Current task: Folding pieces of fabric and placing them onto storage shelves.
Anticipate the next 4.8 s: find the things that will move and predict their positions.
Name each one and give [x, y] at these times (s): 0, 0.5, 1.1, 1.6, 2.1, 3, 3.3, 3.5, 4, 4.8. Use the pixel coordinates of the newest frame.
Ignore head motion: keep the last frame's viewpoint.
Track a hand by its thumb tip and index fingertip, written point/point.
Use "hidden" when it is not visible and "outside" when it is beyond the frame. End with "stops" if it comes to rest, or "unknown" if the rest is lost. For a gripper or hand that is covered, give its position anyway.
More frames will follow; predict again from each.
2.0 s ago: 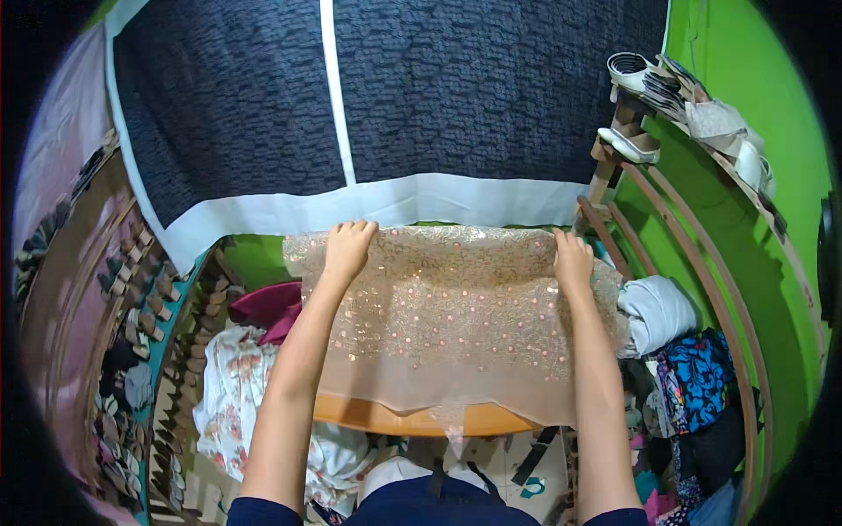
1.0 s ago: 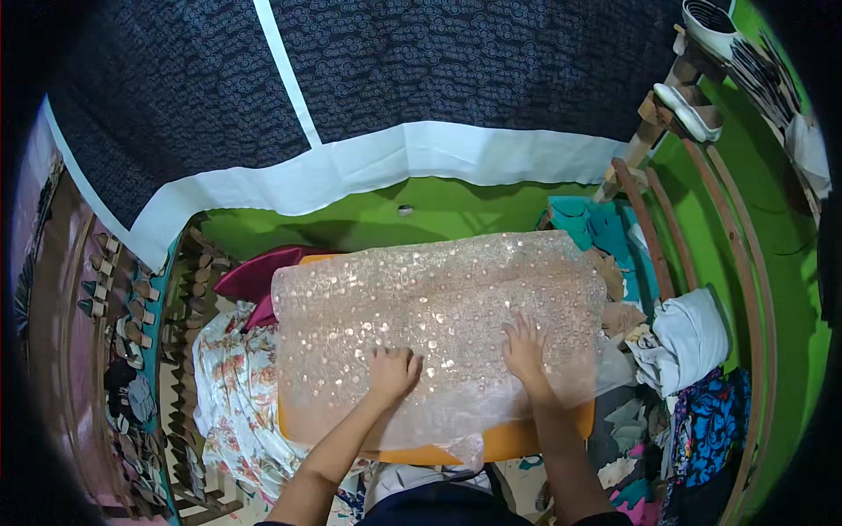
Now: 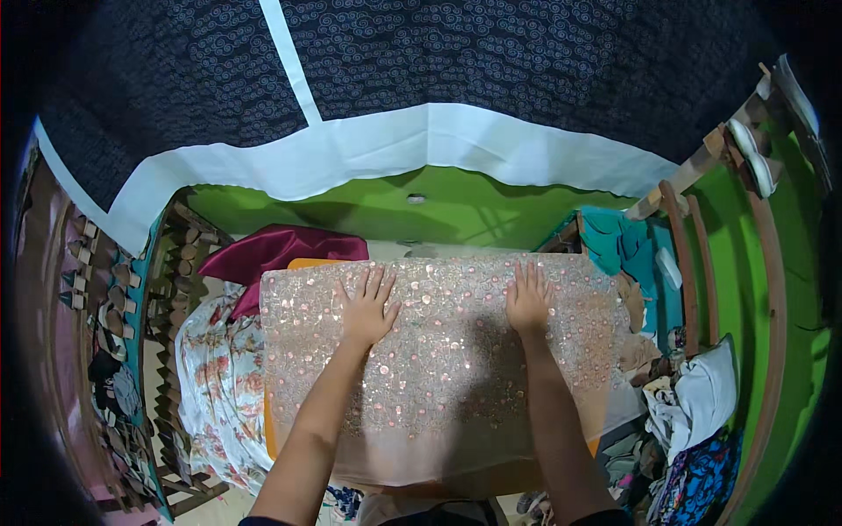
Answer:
beige sequined sheer fabric: [441, 362] [444, 393] [438, 377] [440, 394] [439, 394] [452, 396] [460, 379] [460, 394] [461, 357] [466, 349]
left hand: [398, 304]/[391, 276] [388, 356]/[372, 328] [367, 360]/[351, 331] [337, 384]/[323, 349] [340, 399]/[328, 372] [327, 438]/[346, 439] [333, 414]/[338, 412] [338, 403]/[342, 400] [354, 382]/[346, 364] [398, 449]/[403, 405]
right hand: [511, 287]/[521, 264] [480, 365]/[490, 339] [450, 429]/[456, 404] [434, 455]/[449, 436] [454, 463]/[458, 442] [511, 480]/[518, 463] [521, 479]/[540, 458] [521, 477]/[539, 457] [530, 448]/[535, 439] [491, 428]/[496, 405]

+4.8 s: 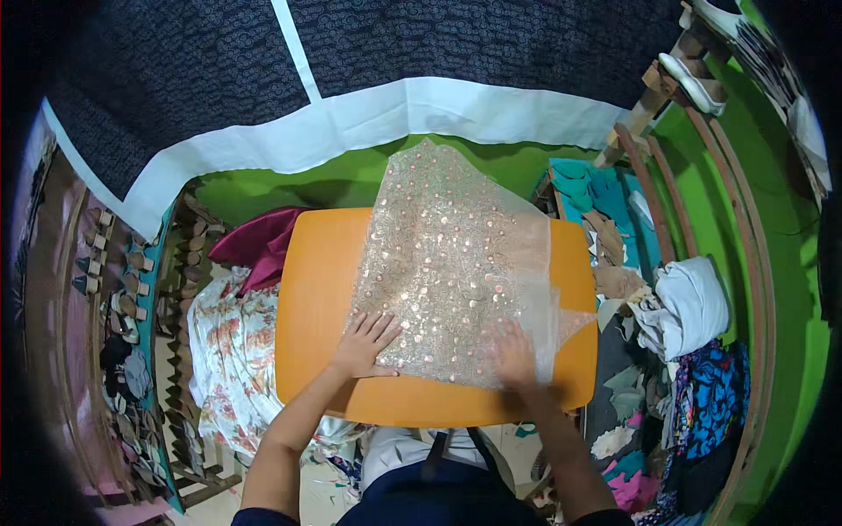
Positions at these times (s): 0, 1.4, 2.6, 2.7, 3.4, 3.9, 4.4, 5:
beige sequined sheer fabric: [454, 276] [458, 309] [448, 323] [438, 329] [440, 320] [440, 325] [437, 327] [424, 333]
left hand: [398, 375]/[400, 329] [363, 348]/[381, 359] [377, 375]/[364, 354] [376, 372]/[356, 359] [406, 360]/[390, 333] [428, 413]/[429, 378] [416, 403]/[414, 387] [379, 333]/[358, 315]
right hand: [486, 353]/[488, 330] [535, 359]/[521, 350] [503, 293]/[491, 277] [487, 281]/[484, 263] [416, 358]/[405, 331] [485, 323]/[485, 298] [503, 369]/[470, 361] [469, 292]/[448, 276]

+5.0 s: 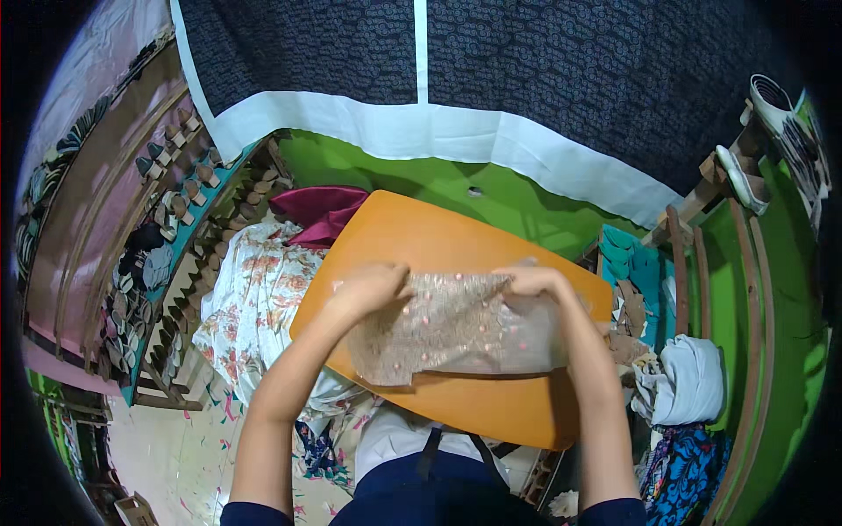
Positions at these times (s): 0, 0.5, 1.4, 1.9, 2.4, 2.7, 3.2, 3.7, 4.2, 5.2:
beige sequined sheer fabric: [454, 326] [469, 336] [482, 332] [480, 336] [453, 346] [444, 351] [487, 325] [480, 308] [465, 305] [449, 322]
left hand: [422, 300]/[409, 281] [449, 341]/[447, 312] [471, 307]/[486, 294] [469, 300]/[478, 279] [459, 304]/[469, 300] [456, 295]/[479, 286] [471, 275]/[477, 253] [460, 377]/[487, 343] [438, 363]/[466, 353] [426, 394]/[444, 375]
right hand: [507, 303]/[493, 286] [487, 302]/[487, 285] [496, 332]/[514, 308] [515, 360]/[525, 353] [518, 380]/[530, 367] [505, 383]/[504, 366] [536, 334]/[546, 329] [496, 357]/[505, 355] [543, 359]/[532, 352] [533, 340]/[546, 309]

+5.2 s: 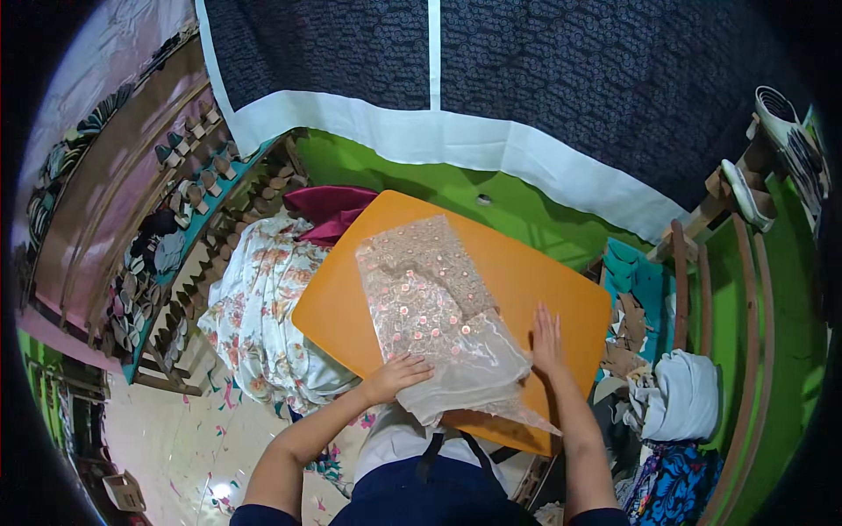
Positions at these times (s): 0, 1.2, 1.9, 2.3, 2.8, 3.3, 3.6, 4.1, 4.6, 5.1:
beige sequined sheer fabric: [437, 322] [428, 285] [420, 300] [424, 304] [499, 321] [569, 334] [624, 336] [675, 345] [695, 373] [710, 404]
left hand: [411, 391]/[430, 374] [369, 318]/[365, 305] [368, 313]/[358, 312] [374, 307]/[365, 309] [449, 282]/[437, 275] [514, 296]/[516, 293] [576, 305]/[580, 294] [642, 324]/[643, 312] [685, 350]/[679, 339] [696, 409]/[687, 396]
right hand: [521, 343]/[534, 313] [481, 313]/[480, 316] [474, 326]/[485, 318] [466, 335]/[469, 328] [502, 369]/[521, 355] [578, 391]/[597, 374] [648, 393]/[662, 376] [699, 399]/[710, 391] [730, 429]/[733, 428] [715, 446]/[718, 438]

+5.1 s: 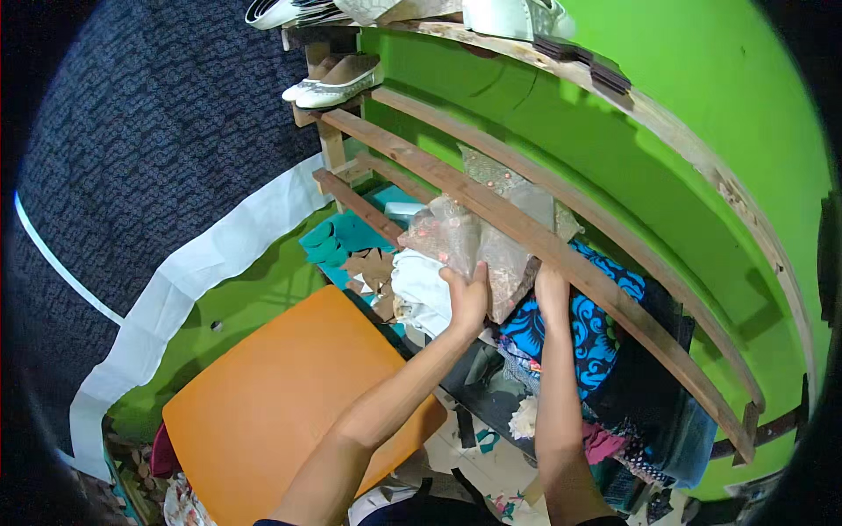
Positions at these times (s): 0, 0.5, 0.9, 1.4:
left hand: [478, 263]/[459, 265] [493, 281]/[465, 275] [350, 373]/[335, 353] [297, 521]/[278, 513]
right hand: [542, 251]/[539, 241] [505, 316]/[525, 287] [363, 379]/[362, 349] [291, 515]/[274, 501]

